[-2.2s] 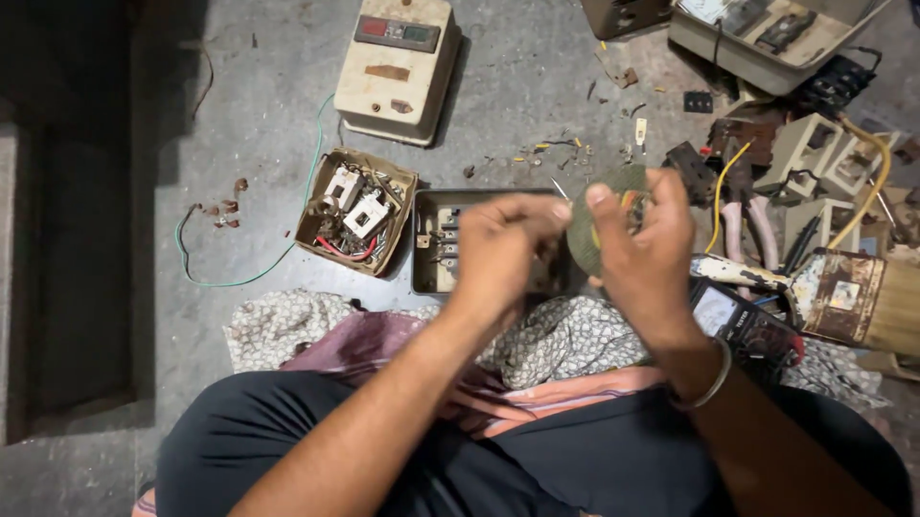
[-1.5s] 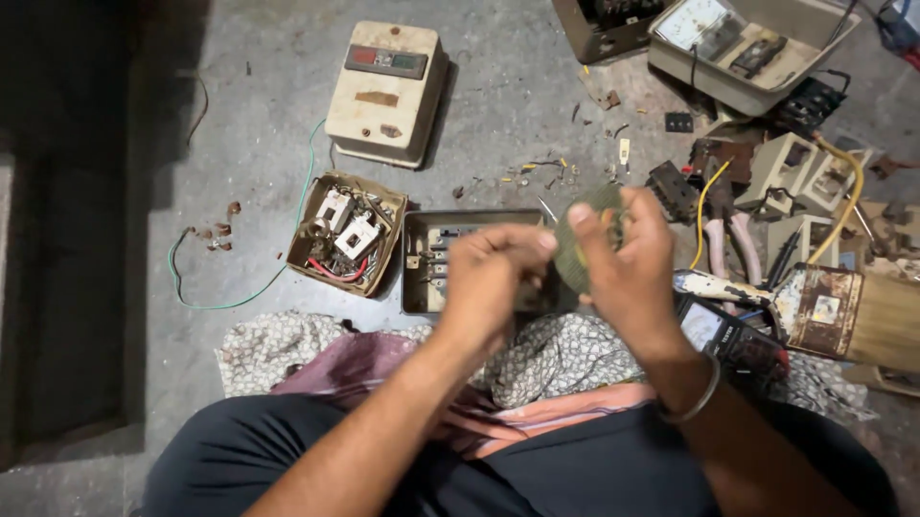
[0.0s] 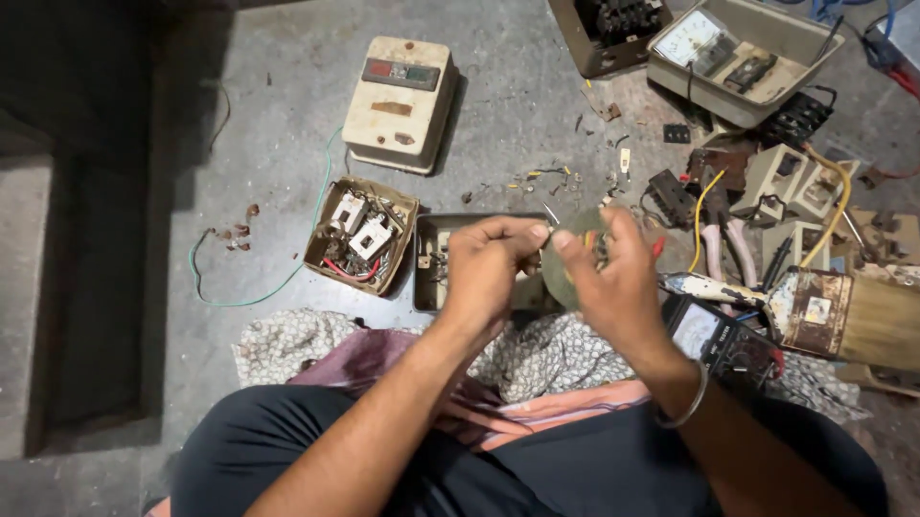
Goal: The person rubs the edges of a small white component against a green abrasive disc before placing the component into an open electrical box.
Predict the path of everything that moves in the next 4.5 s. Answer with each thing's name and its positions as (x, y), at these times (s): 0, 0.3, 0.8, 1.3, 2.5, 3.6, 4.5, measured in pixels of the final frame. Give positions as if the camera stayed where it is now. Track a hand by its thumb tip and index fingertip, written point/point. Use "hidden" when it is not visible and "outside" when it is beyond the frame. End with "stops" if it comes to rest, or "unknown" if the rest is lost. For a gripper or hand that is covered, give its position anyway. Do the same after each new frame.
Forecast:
green abrasive disc with yellow label: (582, 258) (582, 254) (584, 250) (586, 247) (594, 235) (621, 227) (560, 263)
small white contact piece: (551, 230) (552, 228) hidden hidden hidden (545, 232) (535, 219)
left hand: (542, 230)/(547, 228) (540, 228)/(548, 229) (542, 239)/(552, 233) (543, 248)/(549, 241) (553, 247)/(554, 246) (533, 230)/(543, 230) (522, 228)/(532, 217)
right hand: (557, 232)/(575, 216) (563, 233)/(578, 214) (566, 225)/(581, 210) (571, 215)/(581, 211) (582, 208)/(594, 202) (614, 199)/(616, 193) (549, 250)/(566, 206)

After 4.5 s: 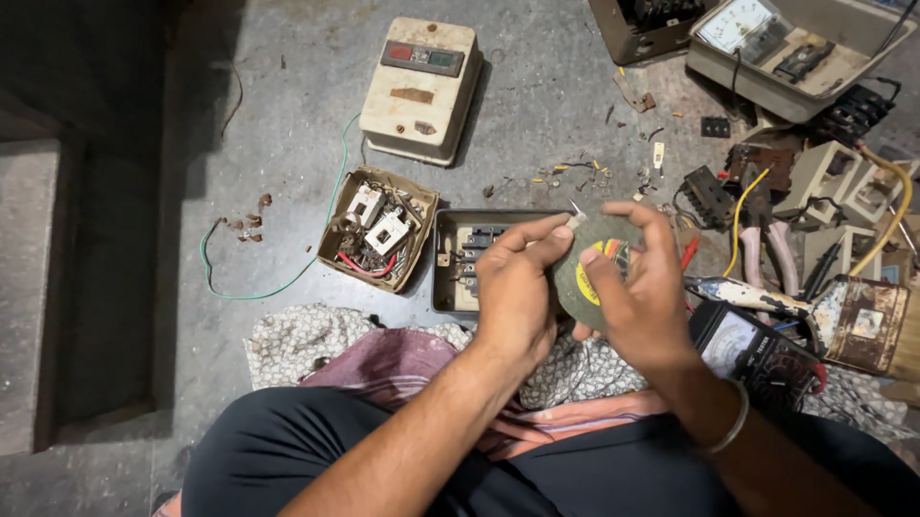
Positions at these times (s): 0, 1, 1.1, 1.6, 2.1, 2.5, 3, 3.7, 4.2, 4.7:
green abrasive disc with yellow label: (599, 271) (622, 266) (612, 269) (618, 262) (604, 273) (599, 281) (620, 265) (646, 256) (678, 243) (648, 252)
small white contact piece: (574, 223) (572, 226) (573, 228) (574, 227) (569, 232) (570, 231) (578, 226) (591, 239) stops
left hand: (560, 232)/(569, 220) (555, 228)/(564, 220) (558, 235)/(565, 224) (562, 235)/(568, 224) (556, 243)/(564, 228) (553, 234)/(553, 245) (566, 239)/(573, 232) (575, 237)/(585, 230) (579, 234)/(583, 223) (577, 238)/(589, 222)
right hand: (588, 258)/(608, 211) (612, 249)/(627, 200) (603, 252)/(619, 206) (608, 245)/(619, 200) (598, 256)/(611, 212) (588, 265)/(591, 220) (607, 250)/(599, 194) (631, 238)/(623, 182) (682, 227)/(688, 173) (642, 246)/(640, 178)

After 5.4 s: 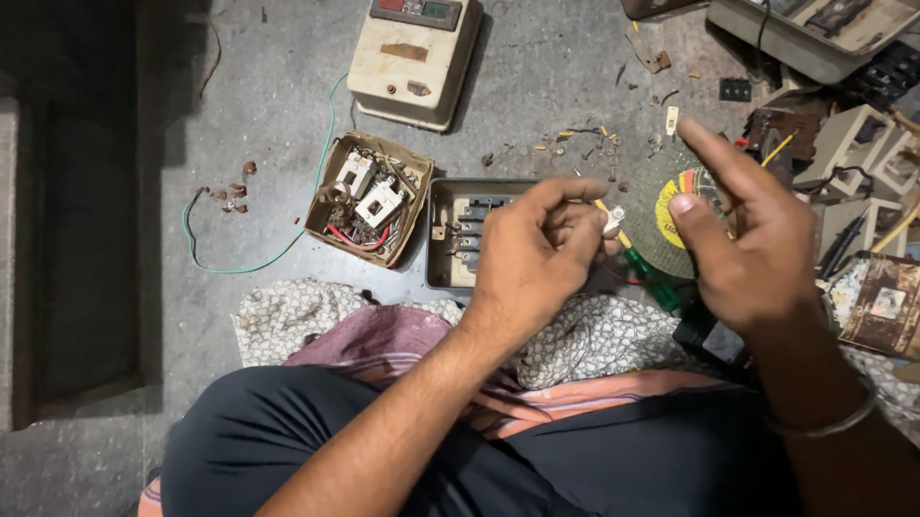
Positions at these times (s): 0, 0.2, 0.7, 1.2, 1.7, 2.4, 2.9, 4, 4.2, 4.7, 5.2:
green abrasive disc with yellow label: (683, 210) (688, 207) (692, 207) (684, 195) (686, 201) (658, 211) (667, 207) (658, 208) (665, 204) (658, 214) (654, 213)
small white contact piece: (612, 221) (619, 225) (625, 243) (662, 270) (617, 212) (624, 207) (597, 201) (597, 216) (608, 237) (595, 243) (596, 245)
left hand: (596, 220)/(601, 192) (598, 227)/(617, 195) (600, 241)/(615, 206) (641, 270)/(652, 227) (601, 205)/(582, 164) (600, 192)/(597, 174) (586, 194)/(591, 208) (593, 202)/(599, 206) (605, 221)/(609, 229) (601, 218)/(602, 222) (604, 225)/(599, 237)
right hand: (682, 195)/(692, 125) (685, 191)/(700, 122) (686, 195)/(698, 126) (682, 184)/(693, 118) (684, 192)/(661, 186) (648, 212)/(639, 205) (650, 207)/(647, 172) (644, 209)/(664, 126) (650, 211)/(667, 131) (647, 224)/(658, 148) (639, 216)/(658, 141)

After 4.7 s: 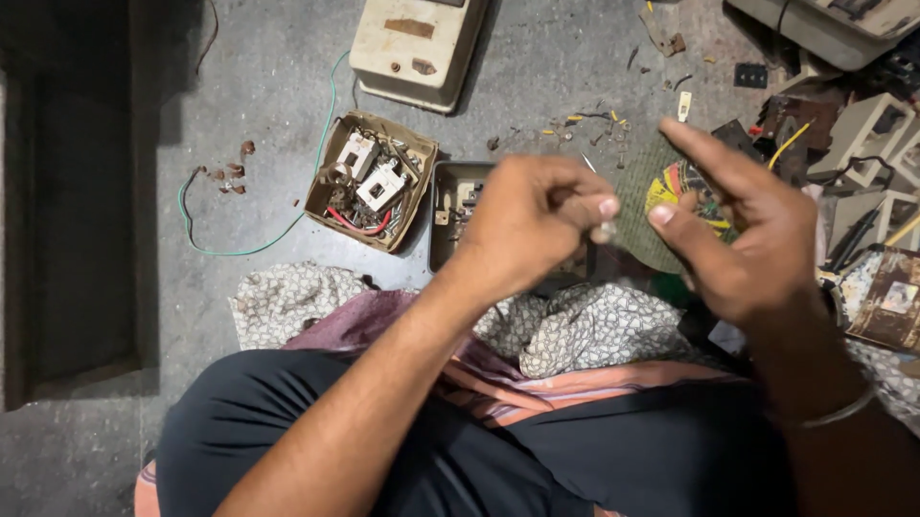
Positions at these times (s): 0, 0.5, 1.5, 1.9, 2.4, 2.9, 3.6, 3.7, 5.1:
green abrasive disc with yellow label: (673, 201) (669, 199) (679, 186) (694, 169) (692, 188) (735, 146) (700, 177) (693, 180) (650, 194)
small white contact piece: (605, 230) (607, 231) (604, 181) (618, 191) (621, 207) (647, 203) (620, 179) (622, 180) hidden
left hand: (612, 204)/(613, 209) (615, 212)/(609, 224) (587, 183)/(597, 183) (613, 205)/(624, 211) (607, 212)/(610, 232) (620, 221)/(626, 224) (604, 194)/(613, 202) (606, 195)/(614, 201) (622, 235)/(612, 237)
right hand: (661, 211)/(675, 131) (654, 202)/(677, 124) (666, 181)/(729, 120) (680, 164)/(745, 96) (683, 195)/(692, 122) (728, 141)/(807, 66) (695, 184)/(716, 97) (687, 185)/(708, 97) (638, 189)/(677, 170)

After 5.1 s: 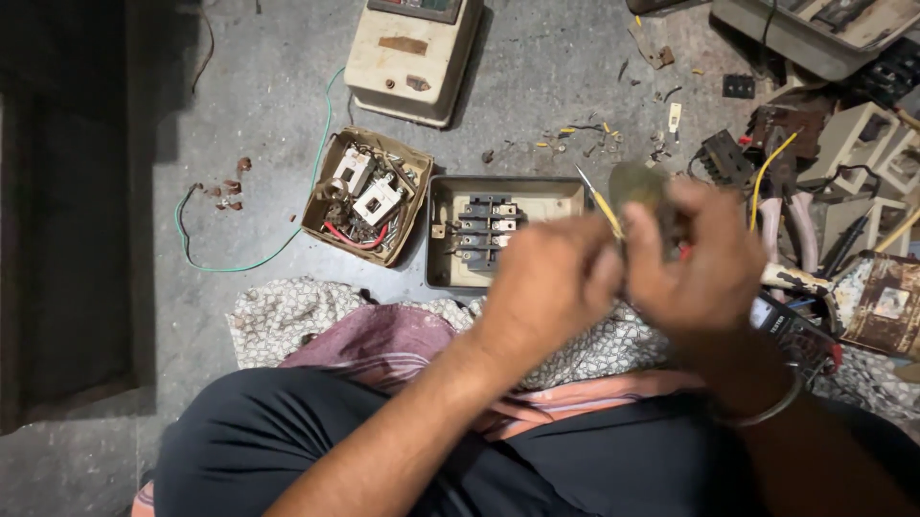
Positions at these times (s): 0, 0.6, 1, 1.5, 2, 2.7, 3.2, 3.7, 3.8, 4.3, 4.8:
green abrasive disc with yellow label: (643, 208) (664, 166) (661, 167) (661, 167) (661, 167) (661, 167) (661, 167) (650, 162) (647, 170) (717, 125) (711, 116)
small white contact piece: hidden (555, 178) (595, 183) (528, 263) (516, 256) (502, 254) stops
left hand: (616, 248)/(606, 250) (541, 191)/(550, 189) (580, 213)/(549, 220) (490, 200)/(476, 186) (496, 198)/(483, 179) (482, 198)/(471, 176) (483, 189)/(468, 174) (504, 187)/(492, 176) (508, 187)/(494, 176) (521, 182)/(509, 170) (520, 177)/(508, 168)
right hand: (631, 203)/(668, 185) (668, 173)/(683, 148) (609, 185)/(593, 176) (540, 261)/(537, 252) (535, 250)/(570, 236) (541, 245)/(563, 248) (656, 204)/(673, 204) (648, 197)/(670, 144) (654, 195)/(668, 151) (759, 119)/(782, 93) (619, 157)/(632, 154)

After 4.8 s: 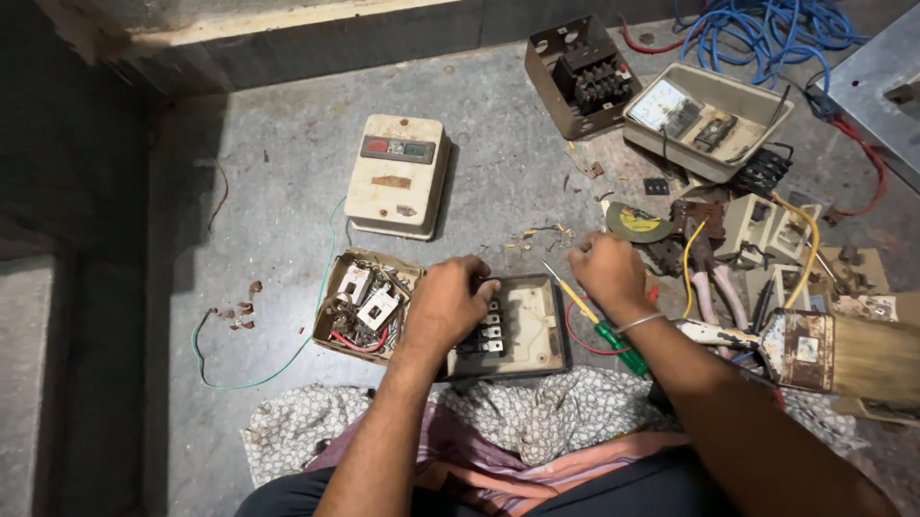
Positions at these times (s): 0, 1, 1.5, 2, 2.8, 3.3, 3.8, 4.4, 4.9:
green abrasive disc with yellow label: (638, 221) (638, 221) (633, 218) (634, 231) (547, 265) (548, 247) (561, 267) (582, 298) (570, 320)
small metal contact piece: hidden (572, 274) (541, 268) (544, 284) (521, 272) (515, 262) (526, 269) (545, 291) (535, 288)
left hand: (496, 285)/(485, 277) (543, 279)/(543, 275) (531, 278)/(540, 283) (524, 275)/(530, 279) (514, 270)/(523, 262) (508, 265)/(517, 259) (514, 270)/(521, 269) (529, 295)/(539, 290) (524, 298)/(537, 290)
right hand: (573, 252)/(584, 248) (578, 275)/(569, 274) (627, 231)/(653, 206) (648, 236)/(660, 222) (552, 268)/(550, 261) (544, 255)/(552, 227) (558, 267)/(558, 216) (550, 322)/(575, 247) (546, 331)/(571, 266)

